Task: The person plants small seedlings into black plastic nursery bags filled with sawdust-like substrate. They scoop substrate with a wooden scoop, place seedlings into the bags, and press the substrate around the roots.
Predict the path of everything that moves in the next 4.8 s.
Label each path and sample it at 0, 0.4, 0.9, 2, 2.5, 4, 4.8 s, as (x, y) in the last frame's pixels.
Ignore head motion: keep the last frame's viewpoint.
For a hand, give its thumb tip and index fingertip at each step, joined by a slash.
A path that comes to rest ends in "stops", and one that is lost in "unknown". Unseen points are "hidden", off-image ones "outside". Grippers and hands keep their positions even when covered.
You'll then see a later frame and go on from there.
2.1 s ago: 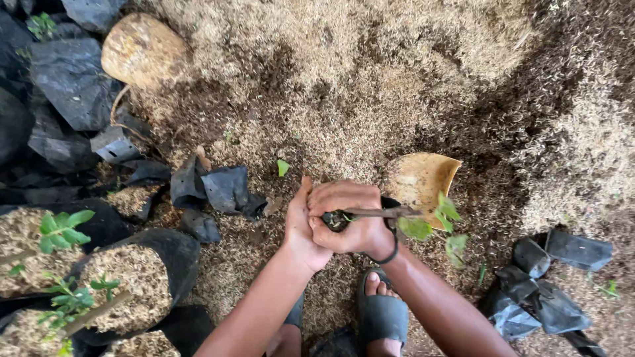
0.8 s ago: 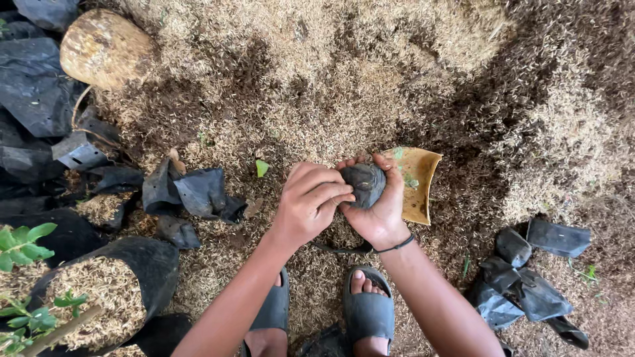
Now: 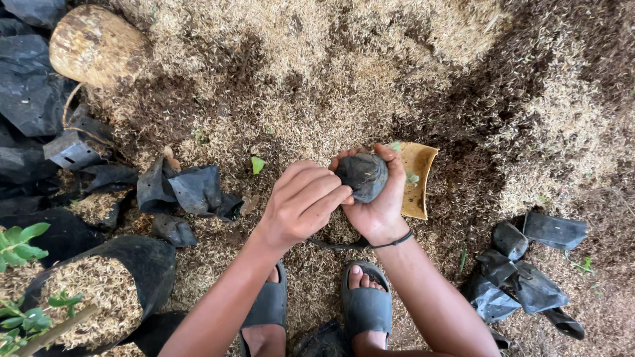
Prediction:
green-leaved seedling: (399, 167) (410, 160) (414, 156) (446, 166) (412, 171) (423, 139) (361, 225)
small black plastic seedling bag: (361, 177) (368, 178) (372, 185) (365, 157) (328, 172) (254, 76) (237, 115)
large black plastic nursery bag: (335, 224) (335, 224) (335, 224) (335, 224) (335, 224) (335, 224) (337, 207)
left hand: (343, 196)/(345, 189) (343, 182)/(338, 166) (346, 193)/(343, 192) (337, 134)/(364, 138) (307, 136)/(346, 131) (246, 74)/(245, 77) (300, 219)/(305, 192)
right hand: (383, 145)/(362, 154) (398, 154)/(381, 154) (402, 163)/(389, 159) (353, 157)/(368, 137) (318, 169)/(326, 149) (419, 123)/(397, 118) (336, 224)/(335, 196)

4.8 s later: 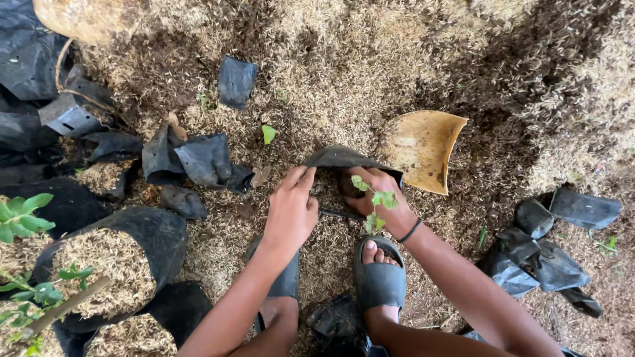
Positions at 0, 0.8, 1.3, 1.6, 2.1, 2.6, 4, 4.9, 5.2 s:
green-leaved seedling: (369, 198) (349, 203) (373, 185) stops
large black plastic nursery bag: (345, 182) (344, 182) (351, 180) (368, 164) (368, 164) (368, 164) (368, 164) (368, 164) (379, 163)
yellowish scoop: (424, 149) (424, 149) (424, 149) (432, 136) (451, 147) (433, 123) (424, 34) (473, 66) (498, 125)
left hand: (306, 197)/(310, 168) (303, 196)/(308, 165) (304, 196)/(315, 171) (317, 193)/(325, 165) (324, 171)/(321, 145) (326, 171)/(330, 148) (325, 172)/(328, 152) (360, 142)/(377, 135) (359, 138)/(385, 133)
right hand: (344, 200)/(343, 170) (346, 201)/(330, 169) (453, 153)/(461, 140) (450, 152)/(461, 125) (441, 162)/(482, 143) (428, 139)/(467, 135) (404, 51)/(437, 46) (484, 101)/(468, 82) (502, 151)/(505, 84)

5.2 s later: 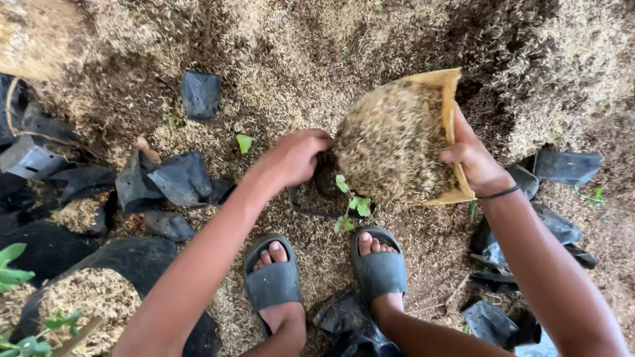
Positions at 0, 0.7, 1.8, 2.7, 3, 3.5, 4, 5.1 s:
large black plastic nursery bag: (329, 183) (347, 179) (338, 180) (325, 189) stops
yellowish scoop: (409, 139) (405, 146) (405, 175) (420, 122) (359, 117) (324, 73) (401, 102) (387, 152)
left hand: (303, 162)/(330, 152) (313, 154)/(313, 151) (285, 194)/(310, 154) (319, 204)/(315, 175) (318, 212)/(326, 189) (323, 212)/(326, 188) (323, 212)/(318, 193) (293, 195)/(296, 153)
right hand: (437, 156)/(431, 86) (414, 171)/(426, 79) (401, 204)/(440, 112) (429, 143)/(478, 84) (362, 134)/(399, 94) (326, 83)/(352, 64) (416, 120)/(417, 84) (402, 176)/(401, 79)

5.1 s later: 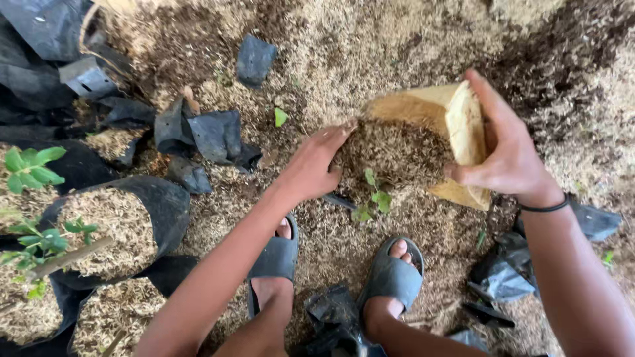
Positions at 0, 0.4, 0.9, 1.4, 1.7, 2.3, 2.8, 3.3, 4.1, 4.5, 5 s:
green-leaved seedling: (375, 195) (375, 195) (375, 195) (375, 195) (375, 195) (375, 195) (370, 200) (393, 189) stops
large black plastic nursery bag: (372, 167) (372, 167) (372, 167) (372, 167) (372, 167) (362, 182) (366, 183) (371, 181) (378, 170) stops
yellowish scoop: (442, 139) (449, 176) (447, 185) (430, 102) (391, 106) stops
left hand: (328, 169)/(340, 128) (343, 214)/(338, 182) (343, 186)/(363, 162) (328, 204)/(339, 185) (334, 189)/(308, 173) (318, 172)/(310, 187) (325, 169)/(316, 183) (316, 169)/(327, 166) (349, 193)/(352, 174) (354, 188)/(360, 177) (353, 180)/(357, 183)
right hand: (448, 167)/(472, 70) (441, 193)/(517, 149) (446, 221)/(511, 139) (429, 124)/(499, 74) (422, 158)/(415, 174) (401, 188)/(401, 209) (406, 194)/(407, 216) (399, 196)/(401, 208) (365, 192)/(364, 178) (393, 197)/(377, 175) (384, 197)/(373, 183)

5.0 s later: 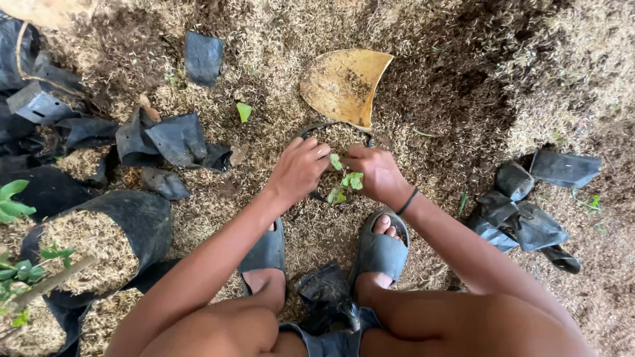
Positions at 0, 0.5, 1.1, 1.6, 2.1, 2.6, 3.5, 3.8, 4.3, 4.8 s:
large black plastic nursery bag: (336, 159) (336, 159) (336, 159) (336, 159) (336, 159) (336, 159) (329, 148) (330, 148) (336, 149) (349, 161)
left hand: (320, 163)/(324, 165) (318, 169)/(317, 175) (319, 149)/(335, 135) (327, 192)/(323, 174) (316, 188)/(323, 188) (316, 184)/(322, 185) (309, 165)/(307, 178) (304, 166)/(301, 181) (305, 172)/(298, 184) (313, 147)/(305, 154)
right hand: (353, 177)/(340, 164) (347, 179)/(343, 171) (358, 158)/(345, 148) (346, 182)/(350, 165) (348, 168)/(355, 160) (364, 199)/(342, 182) (336, 200)/(331, 185) (339, 209)/(325, 164) (322, 212)/(324, 202) (311, 213)/(321, 166)

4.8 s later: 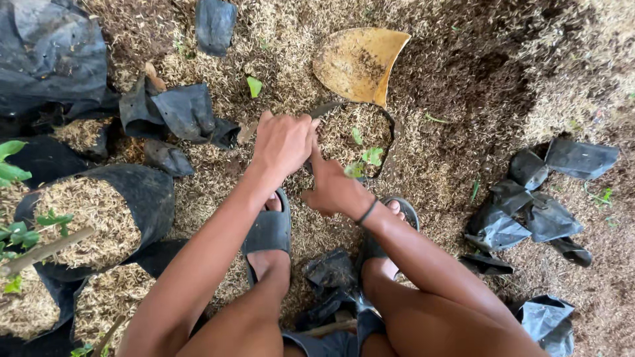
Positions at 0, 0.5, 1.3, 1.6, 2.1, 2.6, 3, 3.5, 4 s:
large black plastic nursery bag: (349, 141) (351, 141) (342, 152) (341, 153) (357, 148) (356, 148) (355, 137) stops
left hand: (312, 126)/(303, 133) (309, 120)/(297, 133) (312, 123)/(310, 122) (310, 123)/(310, 121) (345, 100)/(353, 100) (327, 111)/(334, 111) (371, 100)/(374, 107) (384, 40)/(398, 20) (393, 136)/(394, 136)
right hand: (306, 195)/(319, 147) (315, 187)/(312, 147) (356, 130)/(321, 122) (358, 137)/(337, 132) (395, 129)/(365, 110) (390, 142)/(362, 121) (401, 164)/(384, 117) (401, 166)/(395, 120) (372, 198)/(394, 149)

